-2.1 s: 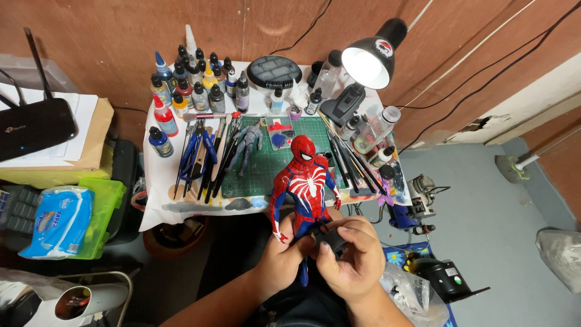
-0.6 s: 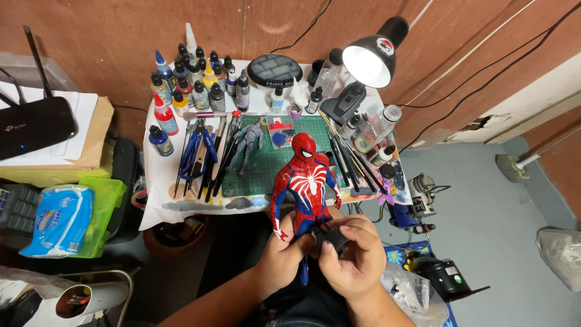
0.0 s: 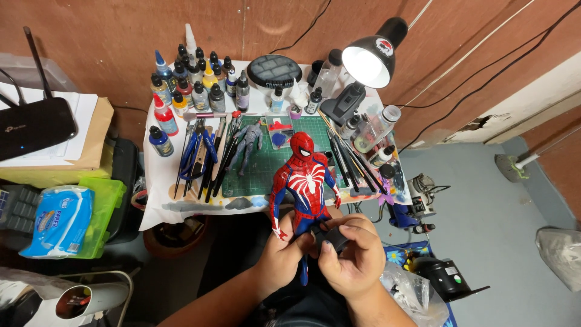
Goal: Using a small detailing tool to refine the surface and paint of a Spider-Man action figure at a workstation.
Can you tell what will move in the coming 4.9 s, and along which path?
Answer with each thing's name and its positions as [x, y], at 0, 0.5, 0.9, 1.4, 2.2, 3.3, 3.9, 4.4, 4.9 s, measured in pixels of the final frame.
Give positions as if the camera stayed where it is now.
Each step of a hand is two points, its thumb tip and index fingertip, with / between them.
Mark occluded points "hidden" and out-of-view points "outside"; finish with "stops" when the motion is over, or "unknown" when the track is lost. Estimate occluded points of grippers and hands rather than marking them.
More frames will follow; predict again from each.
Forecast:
red and blue Spider-Man action figure: [307, 192] [307, 192] [291, 193] [288, 189] [290, 188] [298, 199] [294, 223] stops
black bottle cap with fine applicator brush: [334, 239] [335, 239] [362, 169] [332, 153] [346, 147] [358, 230] [336, 262] [330, 262] [325, 258]
left hand: [313, 235]/[317, 214] [313, 233]/[316, 212] [296, 226]/[302, 222] [289, 223]/[297, 226] [291, 223]/[299, 228] [314, 239]/[318, 220] [320, 255]/[326, 219] [319, 257]/[323, 221] [302, 235]/[328, 219]
right hand: [326, 241]/[343, 231] [327, 241]/[344, 232] [358, 173]/[365, 162] [330, 156]/[330, 145] [342, 149]/[342, 140] [356, 243]/[364, 224] [327, 263]/[342, 250] [318, 263]/[334, 251] [314, 260]/[331, 249]

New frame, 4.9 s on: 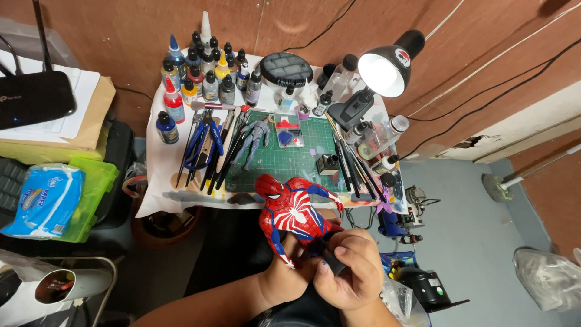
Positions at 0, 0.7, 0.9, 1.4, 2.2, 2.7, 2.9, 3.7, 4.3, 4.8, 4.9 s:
left hand: [307, 237]/[333, 223] [301, 232]/[332, 222] [302, 233]/[333, 222] [304, 228]/[330, 221] [322, 251]/[334, 223] [326, 257]/[329, 224] [325, 258]/[331, 225] [335, 307]/[340, 276] outside/[336, 296] [329, 285]/[331, 253] [328, 263]/[331, 232]

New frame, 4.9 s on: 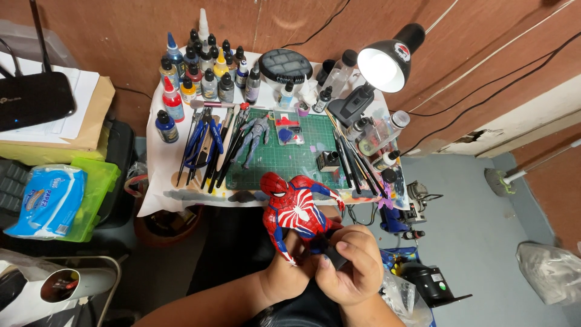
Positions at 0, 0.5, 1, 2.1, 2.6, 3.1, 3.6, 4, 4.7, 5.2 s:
red and blue Spider-Man action figure: [302, 218] [302, 218] [302, 218] [301, 209] [281, 194] [282, 193] [285, 194] [288, 198] [297, 218] [296, 220]
black bottle cap with fine applicator brush: [334, 256] [332, 255] [332, 253] [357, 255] [364, 162] [338, 155] [342, 152] [346, 150] [350, 259] [334, 260]
left hand: [328, 260]/[330, 229] [328, 254]/[327, 224] [329, 254]/[329, 223] [326, 246]/[324, 211] [301, 232]/[300, 213] [301, 232]/[300, 212] [298, 235]/[299, 209] [301, 238]/[302, 209] [320, 254]/[323, 218] [312, 258]/[315, 223]
right hand: [324, 255]/[342, 247] [322, 255]/[340, 245] [322, 255]/[339, 245] [349, 254]/[363, 243] [360, 166]/[365, 155] [335, 157]/[334, 146] [337, 156]/[337, 145] [342, 155]/[344, 144] [340, 262]/[356, 244] [322, 261]/[342, 247]

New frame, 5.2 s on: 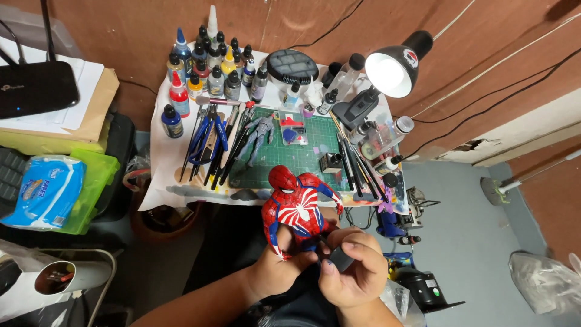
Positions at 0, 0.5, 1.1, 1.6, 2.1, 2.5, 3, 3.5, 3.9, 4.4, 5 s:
red and blue Spider-Man action figure: [300, 218] [301, 216] [301, 215] [301, 215] [301, 215] [300, 209] [300, 209] [301, 211] [300, 199] stops
black bottle cap with fine applicator brush: [340, 259] [335, 253] [334, 251] [333, 251] [335, 251] [341, 249] [341, 246] [335, 247] [331, 231] stops
left hand: [316, 256]/[320, 222] [319, 255]/[323, 222] [319, 253]/[321, 221] [319, 254]/[321, 220] [318, 253]/[320, 221] [318, 250]/[322, 217] [317, 249]/[320, 216] [316, 250]/[319, 217] [322, 243]/[323, 211] stops
right hand: [327, 259]/[348, 246] [324, 255]/[344, 243] [323, 253]/[342, 241] [322, 252]/[342, 241] [324, 252]/[344, 242] [332, 251]/[348, 239] [331, 248]/[347, 237] [325, 248]/[343, 237] [321, 235]/[340, 223] stops

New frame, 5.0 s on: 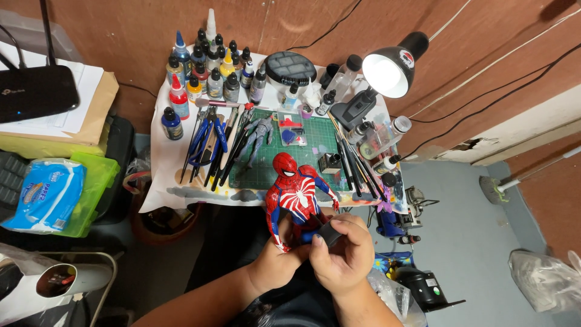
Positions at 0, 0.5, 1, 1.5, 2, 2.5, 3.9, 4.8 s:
black bottle cap with fine applicator brush: [328, 233] [328, 233] [328, 234] [333, 241] [330, 237] [329, 237] [363, 243] [325, 245]
left hand: [320, 244]/[320, 213] [322, 243]/[323, 212] [320, 245]/[322, 214] [320, 248]/[320, 217] [319, 247]/[319, 216] [319, 246]/[319, 215] [308, 243]/[316, 216] [310, 249]/[311, 219]
right hand: [318, 237]/[335, 224] [318, 237]/[336, 225] [318, 237]/[336, 226] [323, 243]/[340, 231] [320, 240]/[337, 229] [319, 240]/[337, 229] [353, 246]/[368, 234] [315, 248]/[332, 235]

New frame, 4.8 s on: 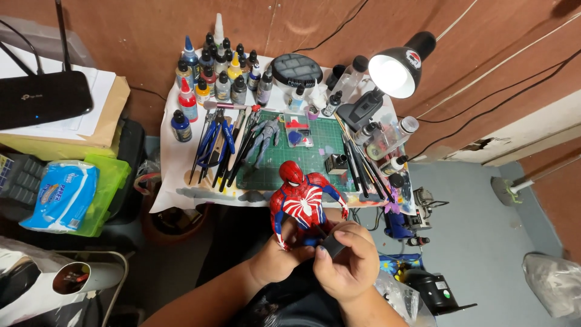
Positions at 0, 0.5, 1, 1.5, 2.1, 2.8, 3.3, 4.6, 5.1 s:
red and blue Spider-Man action figure: [303, 210] [304, 209] [305, 209] [304, 210] [305, 210] [305, 210] [305, 210] [293, 192] [299, 194]
black bottle cap with fine applicator brush: [331, 245] [330, 243] [331, 242] [331, 242] [331, 243] [332, 243] [333, 243] [364, 159] [346, 158]
left hand: [316, 250]/[318, 219] [319, 249]/[321, 218] [319, 250]/[320, 218] [319, 250]/[321, 218] [320, 250]/[323, 220] [319, 250]/[320, 220] [319, 250]/[319, 219] [302, 230]/[307, 212] [304, 233]/[308, 208]
right hand: [322, 249]/[339, 236] [321, 246]/[339, 234] [321, 245]/[339, 234] [321, 246]/[339, 234] [321, 246]/[339, 235] [321, 246]/[340, 234] [322, 247]/[340, 235] [364, 164]/[366, 152] [341, 163]/[342, 153]

